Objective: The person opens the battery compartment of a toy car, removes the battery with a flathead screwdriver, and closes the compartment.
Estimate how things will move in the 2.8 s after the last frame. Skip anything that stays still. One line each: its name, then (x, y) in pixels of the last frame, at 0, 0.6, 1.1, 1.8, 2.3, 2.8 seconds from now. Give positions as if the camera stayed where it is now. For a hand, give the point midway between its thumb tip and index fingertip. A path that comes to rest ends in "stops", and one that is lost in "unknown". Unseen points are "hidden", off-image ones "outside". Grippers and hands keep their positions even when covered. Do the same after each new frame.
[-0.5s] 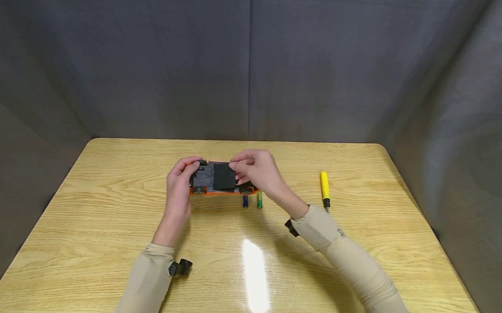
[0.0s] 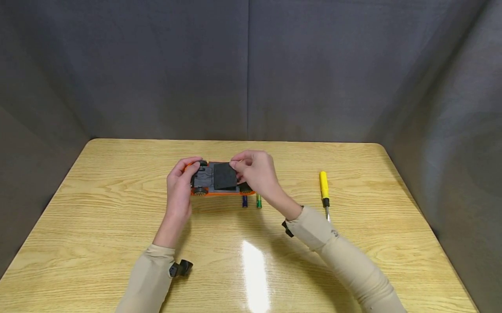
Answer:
right hand: (233, 163) (233, 162) (234, 167) (237, 169) (232, 175) (234, 171)

